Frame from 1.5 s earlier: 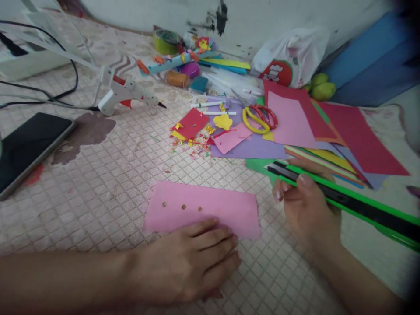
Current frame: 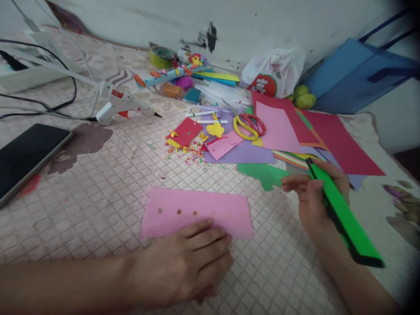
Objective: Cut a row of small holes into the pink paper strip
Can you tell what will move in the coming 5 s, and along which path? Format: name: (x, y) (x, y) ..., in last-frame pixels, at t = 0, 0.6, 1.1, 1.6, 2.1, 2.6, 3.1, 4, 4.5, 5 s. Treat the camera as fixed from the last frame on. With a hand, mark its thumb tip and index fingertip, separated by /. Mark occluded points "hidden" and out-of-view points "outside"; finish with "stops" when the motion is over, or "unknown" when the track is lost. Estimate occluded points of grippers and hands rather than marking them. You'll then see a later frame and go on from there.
green and black utility knife: (310, 213) (289, 231) (296, 216) (278, 196) (284, 209) (289, 244) (299, 226) (285, 237) (284, 237) (282, 239)
left hand: (222, 291)/(232, 259) (220, 287)/(233, 258) (221, 290)/(233, 255) (221, 290)/(233, 257) (222, 287)/(232, 255) (219, 280)/(233, 260) (204, 210)/(217, 204) (211, 222)/(224, 206) stops

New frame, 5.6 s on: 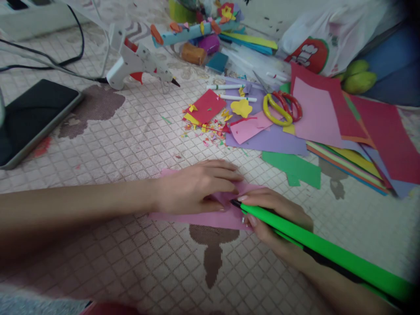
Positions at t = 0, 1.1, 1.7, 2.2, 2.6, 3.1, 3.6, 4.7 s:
green and black utility knife: (323, 250) (332, 244) (324, 252) (324, 251) (333, 252) (329, 256) (327, 259) (331, 257)

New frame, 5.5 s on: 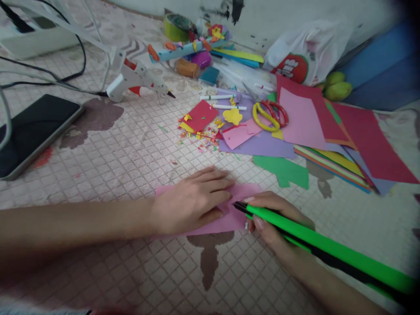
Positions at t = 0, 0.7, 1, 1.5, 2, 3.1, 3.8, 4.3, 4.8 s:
green and black utility knife: (323, 247) (337, 246) (334, 242) (316, 236) (315, 231) (317, 223) (313, 243) (307, 246) (305, 244)
pink paper strip with holes: (209, 208) (209, 218) (209, 219) (204, 210) (202, 204) (206, 217) stops
left hand: (225, 213)/(234, 196) (207, 232)/(221, 199) (201, 245)/(216, 224) (205, 288)/(233, 244) (200, 288)/(220, 239) (194, 244)/(207, 240) (211, 246)/(223, 238) (210, 246)/(227, 236) (210, 244)/(227, 236)
right hand: (256, 213)/(250, 207) (260, 214)/(257, 205) (256, 208)/(250, 200) (247, 203)/(240, 198) (250, 201)/(245, 194) (254, 198)/(248, 190) (245, 211)/(238, 207) (242, 213)/(234, 206) (242, 212)/(233, 206)

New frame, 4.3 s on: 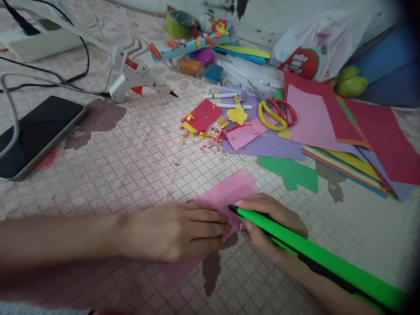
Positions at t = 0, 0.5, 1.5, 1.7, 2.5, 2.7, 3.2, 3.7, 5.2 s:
pink paper strip with holes: (210, 222) (210, 223) (210, 224) (212, 228) (213, 227) (214, 227) (214, 227) stops
left hand: (212, 251)/(231, 241) (213, 250)/(231, 240) (211, 253)/(230, 244) (216, 259)/(231, 247) (214, 259)/(232, 250) (212, 259)/(231, 249) (212, 260)/(230, 249) (214, 260)/(230, 251) (216, 264)/(233, 250)

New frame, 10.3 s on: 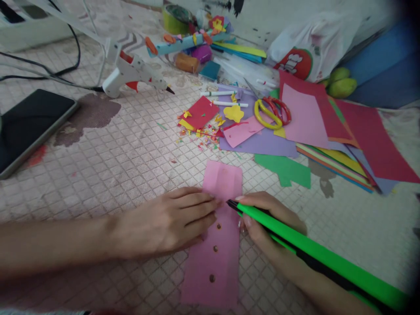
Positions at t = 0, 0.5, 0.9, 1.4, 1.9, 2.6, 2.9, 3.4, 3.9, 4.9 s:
green and black utility knife: (316, 252) (319, 253) (317, 252) (311, 251) (308, 251) (313, 251) (309, 252) stops
left hand: (206, 236)/(214, 222) (210, 276)/(227, 247) (212, 280)/(233, 247) (212, 279)/(232, 248) (212, 277)/(231, 249) (212, 277)/(232, 248) (212, 272)/(232, 248) (213, 277)/(232, 248) (212, 271)/(233, 248) (212, 272)/(233, 248)

